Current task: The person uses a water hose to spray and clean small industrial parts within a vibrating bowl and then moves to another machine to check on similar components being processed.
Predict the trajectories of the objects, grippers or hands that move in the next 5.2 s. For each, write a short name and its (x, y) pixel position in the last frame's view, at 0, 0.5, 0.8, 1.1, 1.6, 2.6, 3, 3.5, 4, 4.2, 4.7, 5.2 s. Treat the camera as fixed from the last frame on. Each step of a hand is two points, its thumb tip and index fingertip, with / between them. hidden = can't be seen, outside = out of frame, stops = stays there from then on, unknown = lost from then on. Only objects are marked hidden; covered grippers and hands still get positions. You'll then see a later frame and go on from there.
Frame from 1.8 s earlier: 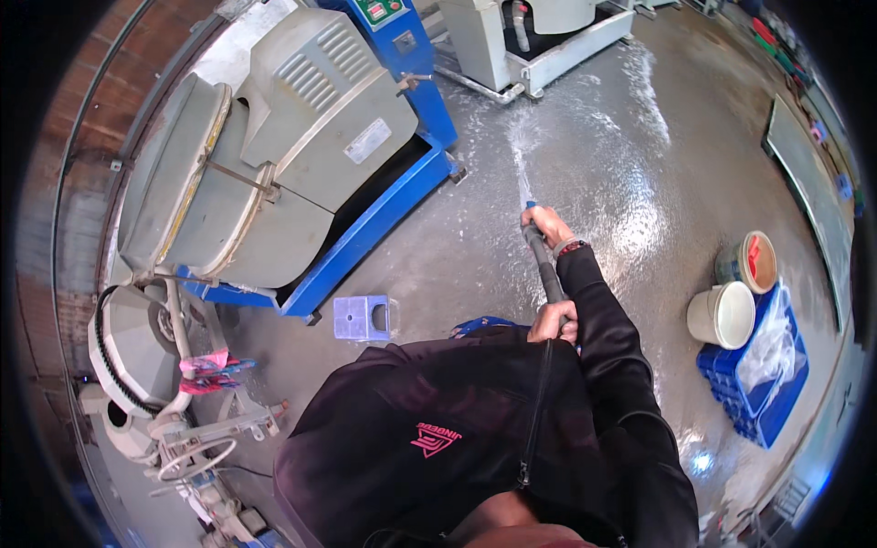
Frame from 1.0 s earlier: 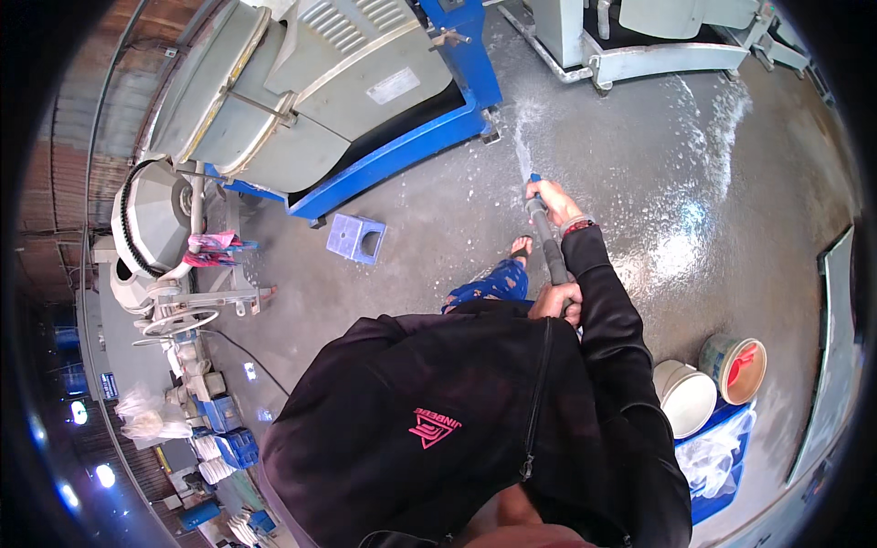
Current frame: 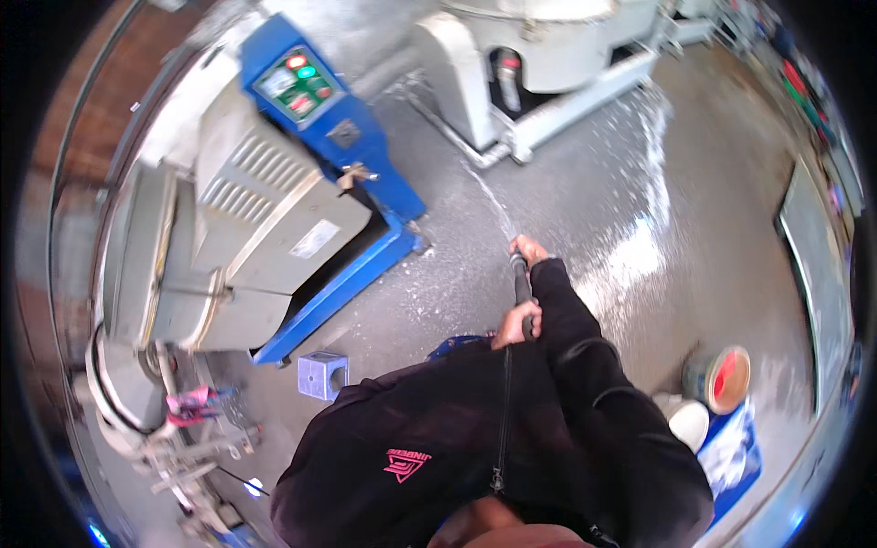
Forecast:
black water hose with blue valve: (522, 285) (648, 287) (683, 279) (680, 273) (682, 218) (625, 229) (567, 257) (480, 285) (421, 371) (397, 386) (384, 428) (360, 410)
left hand: (539, 307)/(538, 307) (659, 313)/(657, 310) (693, 328)/(690, 321) (696, 321)/(693, 316) (689, 261)/(686, 261) (661, 238)/(658, 243) (609, 255)/(604, 257) (509, 281)/(510, 282) (425, 381)/(434, 382) (403, 396)/(410, 396) (378, 433)/(382, 430) (381, 453)/(379, 456)
right hand: (514, 246)/(514, 246) (655, 247)/(651, 248) (687, 232)/(682, 228) (680, 227)/(675, 230) (688, 177)/(685, 178) (591, 207)/(589, 213) (524, 257)/(524, 257) (437, 290)/(442, 291) (400, 350)/(390, 353) (376, 363)/(367, 370) (361, 445)/(355, 435) (331, 418)/(325, 412)

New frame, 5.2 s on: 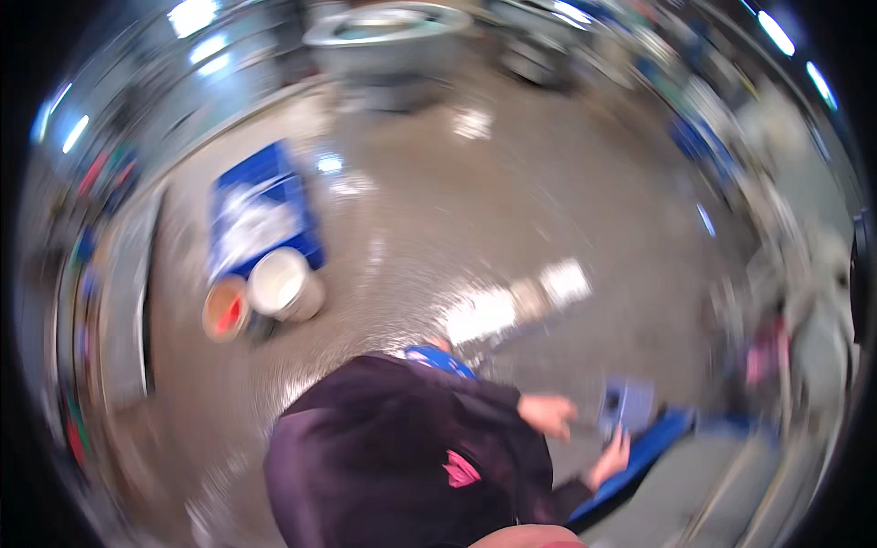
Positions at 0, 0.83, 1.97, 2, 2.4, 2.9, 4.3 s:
black water hose with blue valve: (585, 427) (615, 401) (579, 464) (579, 465) (584, 457) (604, 368) (642, 434)
left hand: (562, 433)/(569, 414) (580, 385)/(602, 379) (684, 286)/(683, 287) (688, 282)/(686, 283) (749, 296)/(749, 297) (734, 309)/(732, 313) (719, 414)/(718, 410)
right hand: (617, 423)/(623, 422) (578, 395)/(577, 403) (574, 453)/(572, 451) (572, 454)/(570, 451) (593, 456)/(592, 449) (601, 397)/(596, 393) (647, 426)/(641, 424)

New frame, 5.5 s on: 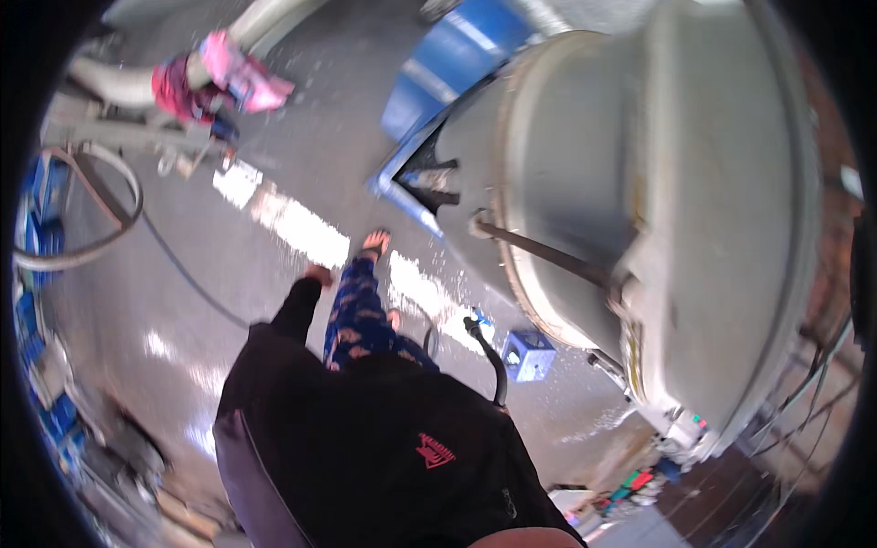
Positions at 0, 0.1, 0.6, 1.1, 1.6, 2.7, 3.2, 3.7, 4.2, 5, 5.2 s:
black water hose with blue valve: (496, 363) (493, 367) (488, 388) (433, 351) (425, 366) (380, 403) (389, 430) (391, 431) (389, 442) stops
left hand: (345, 282)/(340, 280) (351, 302)/(348, 297) (482, 418)/(487, 400) (434, 365)/(429, 369) (420, 379)/(411, 377) (404, 398)/(394, 389) (408, 428)/(403, 422) (402, 433)/(399, 428) (402, 442)/(397, 439) (400, 447)/(396, 443) unknown
right hand: (484, 409)/(484, 415) (479, 405)/(478, 409) (468, 422)/(469, 409) (468, 407)/(473, 396) (404, 446)/(401, 443) (416, 458)/(413, 457) (427, 469)/(424, 467) (422, 462)/(419, 459) (435, 460)/(434, 455) (428, 464)/(426, 461) (430, 465)/(428, 462)

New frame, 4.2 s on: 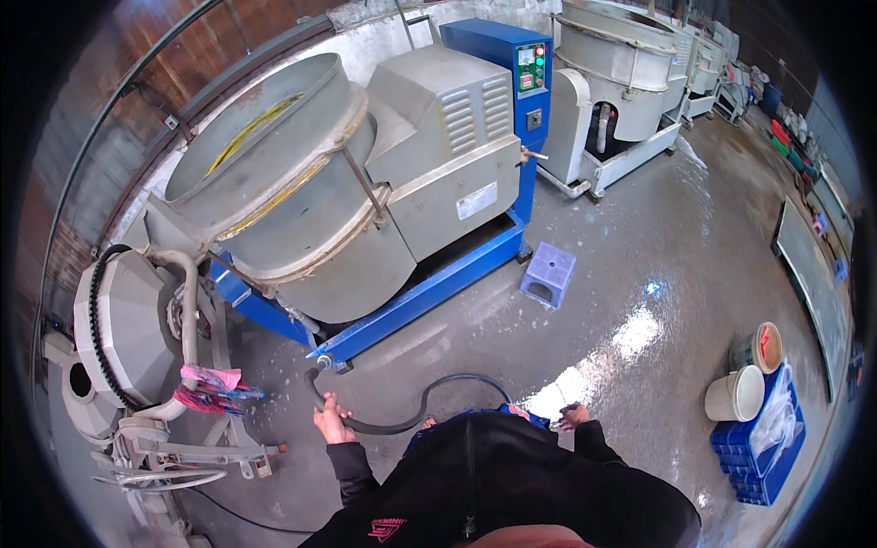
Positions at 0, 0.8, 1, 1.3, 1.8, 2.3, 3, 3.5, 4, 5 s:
black water hose with blue valve: (322, 401) (332, 408) (333, 410) (334, 414) (336, 414) (335, 415) (339, 414) (337, 412) (328, 421) (277, 396)
right hand: (564, 411)/(559, 411) (564, 421)/(562, 422) (565, 419)/(562, 420) (562, 419)/(559, 421) (559, 426)/(558, 430) (563, 419)/(561, 422) (566, 420)/(564, 425) (563, 408)/(562, 407) (564, 404)/(562, 404) (473, 353)/(470, 353)

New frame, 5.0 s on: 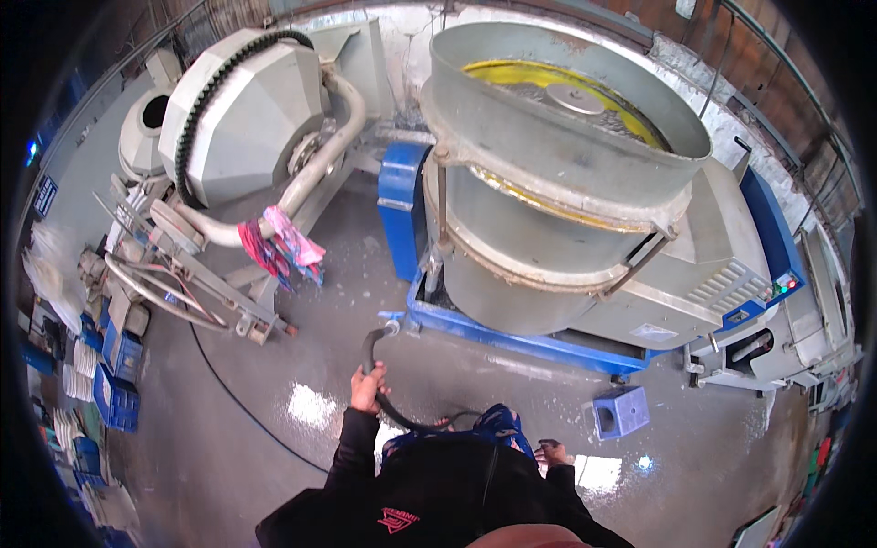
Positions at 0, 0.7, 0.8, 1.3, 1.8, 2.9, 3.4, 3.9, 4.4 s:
black water hose with blue valve: (369, 359) (302, 348) (320, 346) (375, 359) (326, 355) (241, 322) (375, 276) (364, 272) (429, 301)
left hand: (383, 368)/(379, 366) (320, 344)/(314, 346) (338, 346)/(333, 347) (392, 363)/(387, 363) (325, 355)/(330, 356) (268, 308)/(276, 321) (389, 295)/(386, 291) (382, 281)/(379, 284) (401, 315)/(394, 317)
right hand: (544, 445)/(541, 441) (745, 229)/(753, 218) (745, 194)/(751, 180) (708, 112)/(700, 97) (717, 118)/(709, 106) (698, 117)/(697, 103) (689, 122)/(689, 110) (688, 126)/(689, 115) (702, 119)/(708, 107)

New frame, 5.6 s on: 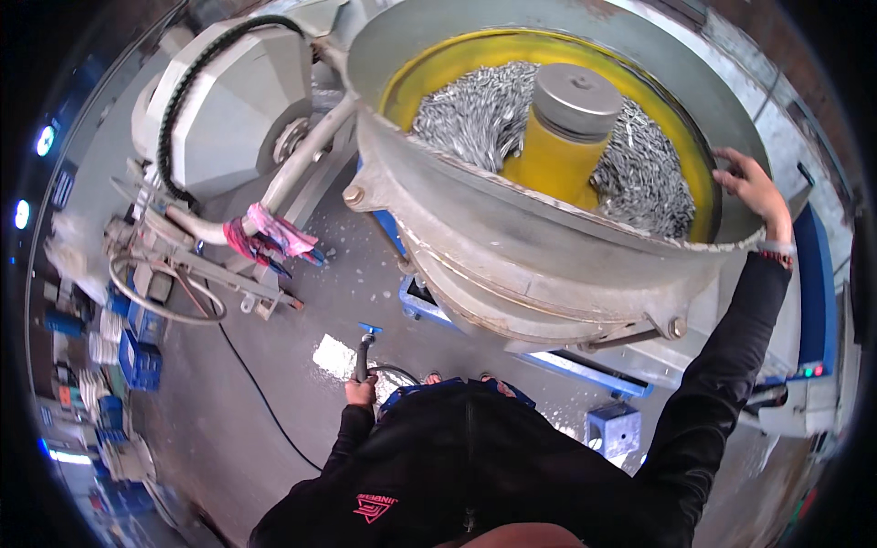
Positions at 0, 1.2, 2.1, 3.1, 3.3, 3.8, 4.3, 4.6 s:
black water hose with blue valve: (362, 362) (349, 339) (299, 324) (135, 281) (72, 213) (109, 143) (110, 146) (190, 129)
left hand: (376, 376)/(373, 373) (361, 353)/(360, 353) (319, 331)/(318, 329) (136, 384)/(147, 300) (68, 376)/(81, 243) (100, 400)/(87, 260) (76, 343)/(115, 177) (116, 267)/(213, 141)
right hand: (719, 175)/(714, 153) (727, 177)/(721, 159) (735, 158)/(717, 145) (726, 164)/(719, 148) (667, 2)/outside (489, 59)/(470, 39) (470, 51)/(418, 21) (522, 49)/(463, 8)

